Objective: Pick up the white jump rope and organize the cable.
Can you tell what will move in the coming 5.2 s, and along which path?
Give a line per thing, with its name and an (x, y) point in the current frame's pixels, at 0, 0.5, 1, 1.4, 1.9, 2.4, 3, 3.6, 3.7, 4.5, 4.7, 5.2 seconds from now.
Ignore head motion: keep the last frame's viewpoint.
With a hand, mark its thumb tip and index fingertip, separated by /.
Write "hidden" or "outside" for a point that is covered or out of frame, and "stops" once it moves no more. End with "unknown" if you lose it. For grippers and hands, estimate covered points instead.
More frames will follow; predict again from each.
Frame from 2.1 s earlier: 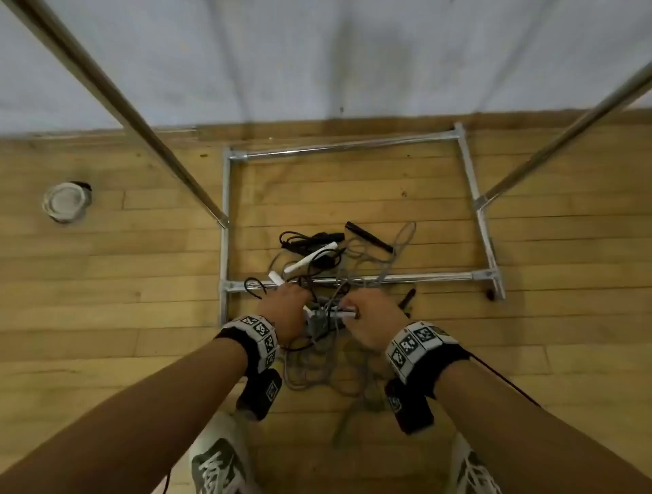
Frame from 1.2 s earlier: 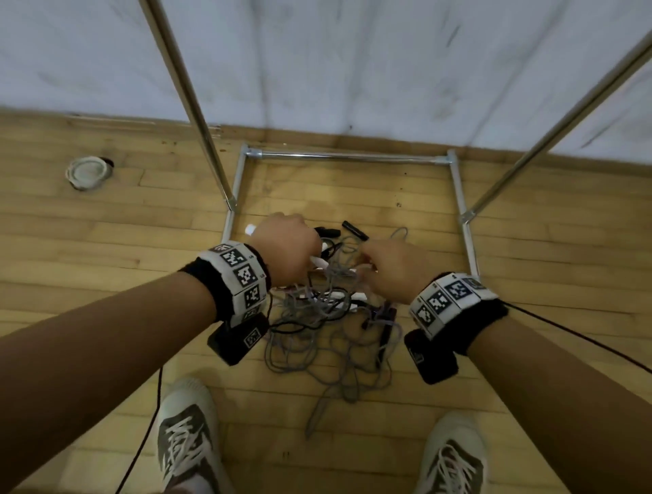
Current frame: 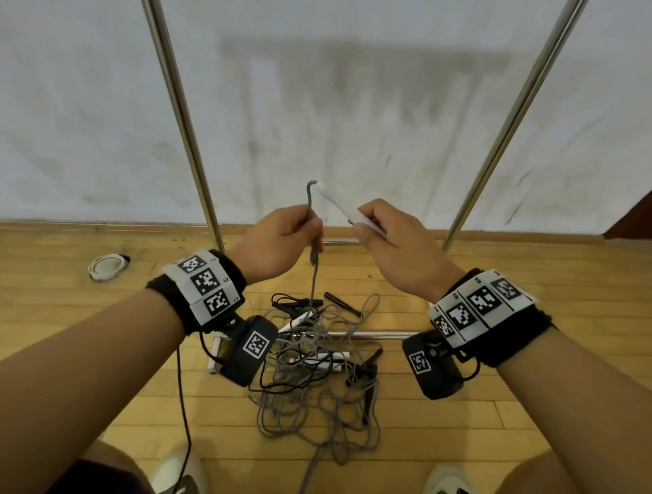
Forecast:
white jump rope with gray cable: (348, 212) (414, 174) (392, 185) (345, 235) (389, 194) (395, 203) (371, 209) (396, 206) (382, 212) (381, 205) (400, 196) (359, 219)
left hand: (318, 218)/(320, 238) (295, 244)/(288, 266) (313, 249)/(310, 268) (328, 230)/(328, 250) (292, 264)/(291, 281) (311, 239)/(305, 254) (320, 244)/(312, 262) (302, 263)/(297, 275) (311, 260)/(300, 274) (307, 272)/(304, 288) (295, 274)/(294, 289) (329, 232)/(325, 248)
right hand: (356, 223)/(355, 226) (416, 181)/(409, 192) (386, 195)/(387, 201) (342, 246)/(345, 249) (374, 204)/(379, 219) (384, 222)/(386, 202) (354, 226)/(357, 229) (382, 243)/(379, 213) (365, 250)/(363, 215) (367, 217)/(370, 225) (386, 209)/(388, 219) (346, 235)/(339, 226)

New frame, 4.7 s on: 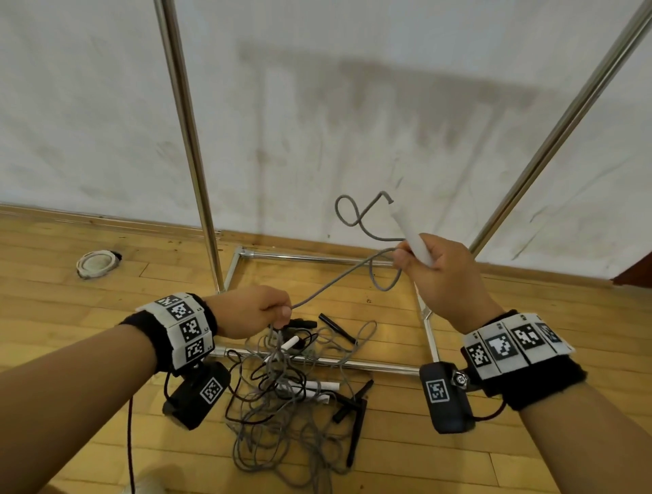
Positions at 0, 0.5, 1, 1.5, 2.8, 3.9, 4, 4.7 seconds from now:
white jump rope with gray cable: (413, 236) (366, 259) (410, 223) (420, 229) (387, 247) (394, 236) (373, 254) (401, 221)
left hand: (290, 307)/(287, 324) (331, 270)/(325, 287) (300, 300)/(292, 317) (291, 301)/(283, 317) (300, 281)/(299, 298) (292, 287)/(287, 302) (306, 279)/(300, 294) (287, 305)/(280, 322)
right hand: (396, 249)/(397, 261) (350, 275)/(343, 264) (391, 234)/(393, 248) (404, 251)/(399, 235) (374, 265)/(373, 257) (384, 252)/(377, 241) (362, 267)/(357, 259) (384, 230)/(388, 247)

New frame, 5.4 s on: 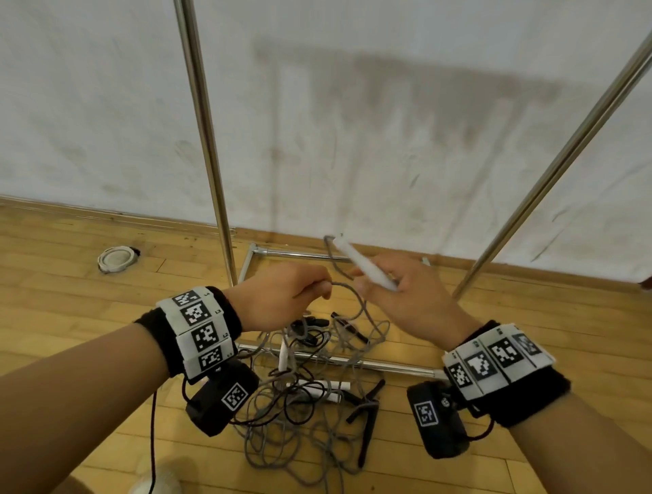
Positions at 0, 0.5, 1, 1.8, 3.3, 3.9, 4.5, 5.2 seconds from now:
white jump rope with gray cable: (366, 265) (377, 248) (410, 233) (397, 234) (425, 219) (368, 257) (417, 223) (383, 237)
left hand: (326, 280)/(326, 296) (313, 301)/(311, 311) (303, 285)/(299, 303) (305, 283)/(306, 297) (285, 291)/(282, 308) (333, 279)/(326, 294) (301, 272)/(299, 287) (326, 267)/(313, 289)
right hand: (353, 278)/(350, 277) (363, 258)/(372, 271) (397, 252)/(394, 247) (384, 245)/(390, 256) (406, 232)/(410, 242) (354, 268)/(358, 276) (401, 235)/(400, 240) (366, 247)/(373, 261)

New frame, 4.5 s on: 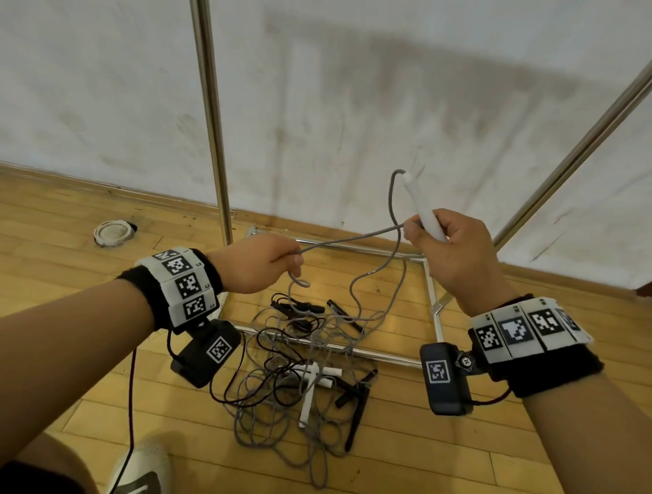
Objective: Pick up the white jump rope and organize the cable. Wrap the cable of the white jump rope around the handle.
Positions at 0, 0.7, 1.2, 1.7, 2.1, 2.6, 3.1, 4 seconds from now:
white jump rope with gray cable: (425, 210) (389, 222) (427, 211) (375, 231) (421, 209) (351, 253) (414, 212) (336, 280)
left hand: (302, 253)/(299, 269) (328, 250)/(313, 271) (297, 260)/(291, 280) (323, 258)/(315, 275) (289, 273)/(282, 296) (332, 259)/(323, 280) (314, 295)/(308, 302) (336, 239)/(334, 245)
right hand: (407, 221)/(406, 226) (371, 231)/(377, 246) (412, 224)/(408, 212) (360, 244)/(362, 255) (403, 221)/(401, 221) (339, 270)/(339, 279) (395, 219)/(395, 235) (340, 271)/(340, 259)

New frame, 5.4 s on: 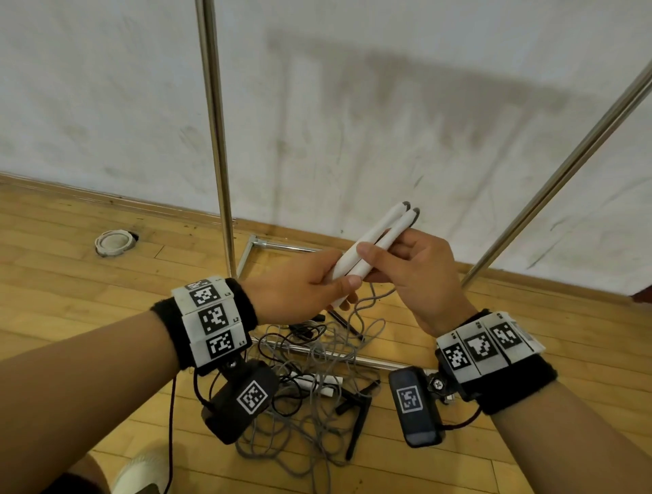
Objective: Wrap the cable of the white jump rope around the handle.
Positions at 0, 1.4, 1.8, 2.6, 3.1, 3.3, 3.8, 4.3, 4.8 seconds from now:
white jump rope with gray cable: (369, 251) (342, 211) (346, 225) (344, 214) (367, 265) (372, 308) (343, 342) (344, 267) (345, 269)
left hand: (361, 277)/(359, 281) (330, 235)/(325, 249) (334, 250)/(334, 264) (340, 240)/(329, 260) (346, 290)/(345, 298) (345, 327)/(329, 330) (321, 350)/(304, 350) (318, 283)/(314, 290) (320, 283)/(315, 285)
right hand: (363, 246)/(366, 242) (354, 260)/(355, 254) (348, 275)/(343, 262) (339, 291)/(330, 296) (371, 318)/(363, 313) (385, 316)/(379, 306) (330, 302)/(352, 314) (324, 302)/(330, 320) (336, 286)/(323, 315)

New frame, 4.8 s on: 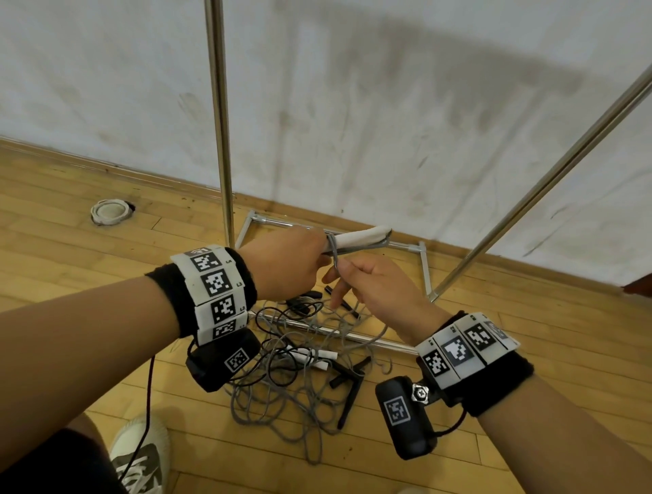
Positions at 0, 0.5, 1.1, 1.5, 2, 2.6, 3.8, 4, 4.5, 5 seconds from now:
white jump rope with gray cable: (348, 241) (358, 239) (377, 276) (351, 350) (331, 293) (353, 234) (342, 327) (335, 301) (351, 252) (357, 204)
left hand: (322, 255)/(317, 257) (342, 258)/(334, 268) (350, 291)/(343, 301) (330, 354)/(313, 356) (312, 302)/(306, 298) (337, 251)/(326, 260) (320, 331)/(303, 333) (318, 309)/(309, 306) (332, 265)/(317, 271) (344, 223)/(329, 237)
right hand: (338, 258)/(324, 286) (350, 283)/(334, 279) (352, 301)/(362, 313) (335, 320)/(355, 328) (333, 287)/(335, 304) (353, 277)/(341, 271) (346, 293)/(354, 327) (341, 294)/(346, 313) (347, 290)/(339, 291) (370, 260)/(359, 263)

